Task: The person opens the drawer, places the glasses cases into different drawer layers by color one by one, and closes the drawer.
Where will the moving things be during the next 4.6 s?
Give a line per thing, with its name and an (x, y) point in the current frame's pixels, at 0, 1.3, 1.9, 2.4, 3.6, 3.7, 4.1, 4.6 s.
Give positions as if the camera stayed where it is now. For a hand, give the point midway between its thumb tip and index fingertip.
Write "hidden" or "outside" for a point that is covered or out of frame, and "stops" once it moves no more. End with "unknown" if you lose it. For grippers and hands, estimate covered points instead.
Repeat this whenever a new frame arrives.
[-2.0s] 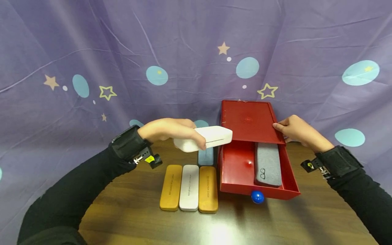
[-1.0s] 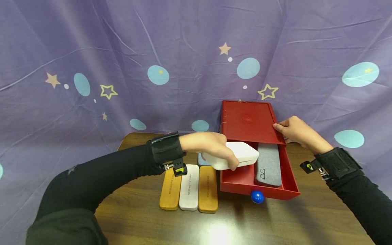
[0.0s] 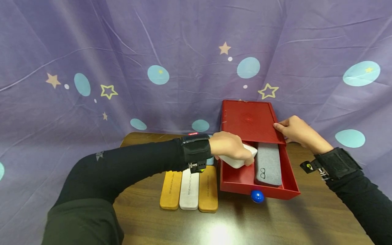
white glasses case: (238, 154) (242, 158) stops
left hand: (246, 161) (258, 163) (259, 159) (255, 166) (258, 171) (258, 172) (258, 171) (253, 165)

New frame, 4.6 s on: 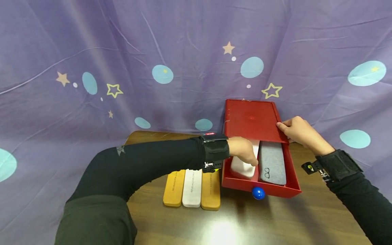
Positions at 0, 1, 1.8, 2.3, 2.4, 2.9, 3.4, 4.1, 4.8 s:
white glasses case: (246, 159) (240, 152) (240, 152) (240, 152) (240, 152) (240, 152) (240, 152) (240, 152) hidden
red drawer with blue knob: (257, 170) (257, 170) (257, 170) (257, 169) (257, 169) (257, 169) (257, 168) (256, 158) (255, 147)
left hand: (255, 164) (282, 185) (272, 214) (263, 208) (263, 207) (266, 204) (266, 200) (265, 182) (263, 162)

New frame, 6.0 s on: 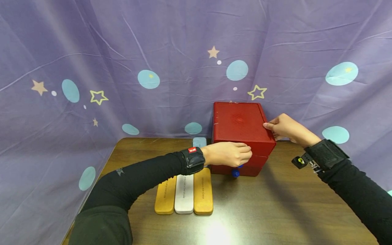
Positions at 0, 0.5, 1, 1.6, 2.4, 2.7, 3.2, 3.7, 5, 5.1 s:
left hand: (251, 157) (251, 157) (251, 158) (251, 166) (250, 170) (250, 169) (247, 168) (246, 170) (249, 199) (249, 203)

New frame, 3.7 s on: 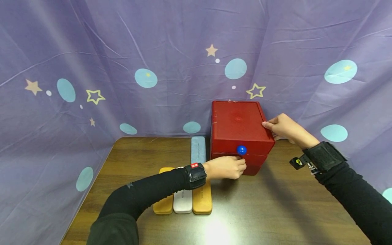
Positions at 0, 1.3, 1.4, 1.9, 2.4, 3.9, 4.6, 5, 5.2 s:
red drawer with blue knob: (239, 166) (240, 172) (241, 174) (242, 178) stops
left hand: (245, 169) (248, 199) (248, 202) (248, 215) (248, 216) (225, 182) (182, 165) (173, 173) (170, 181)

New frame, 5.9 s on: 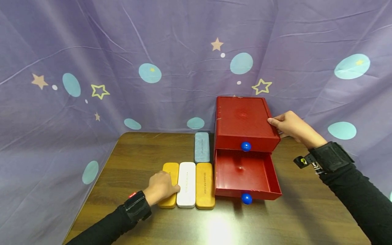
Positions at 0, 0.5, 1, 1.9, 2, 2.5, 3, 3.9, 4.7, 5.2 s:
yellow glasses case: (169, 184) (166, 182) (167, 182) (169, 163) (170, 160) (171, 154) (182, 157) (225, 171) (241, 172) (246, 168)
left hand: (175, 187) (170, 183) (170, 184) (170, 162) (171, 158) (172, 155) (180, 162) (224, 176) (248, 177) (256, 172)

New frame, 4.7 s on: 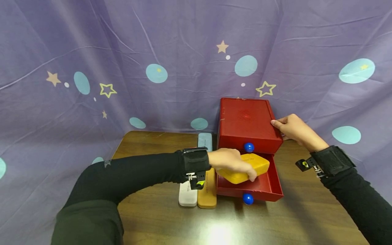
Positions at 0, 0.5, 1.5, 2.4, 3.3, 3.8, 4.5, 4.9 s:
yellow glasses case: (244, 168) (249, 166) (250, 164) (255, 169) (260, 169) stops
left hand: (250, 176) (258, 172) (258, 168) (267, 173) (269, 171) (270, 169) (271, 179) (268, 186)

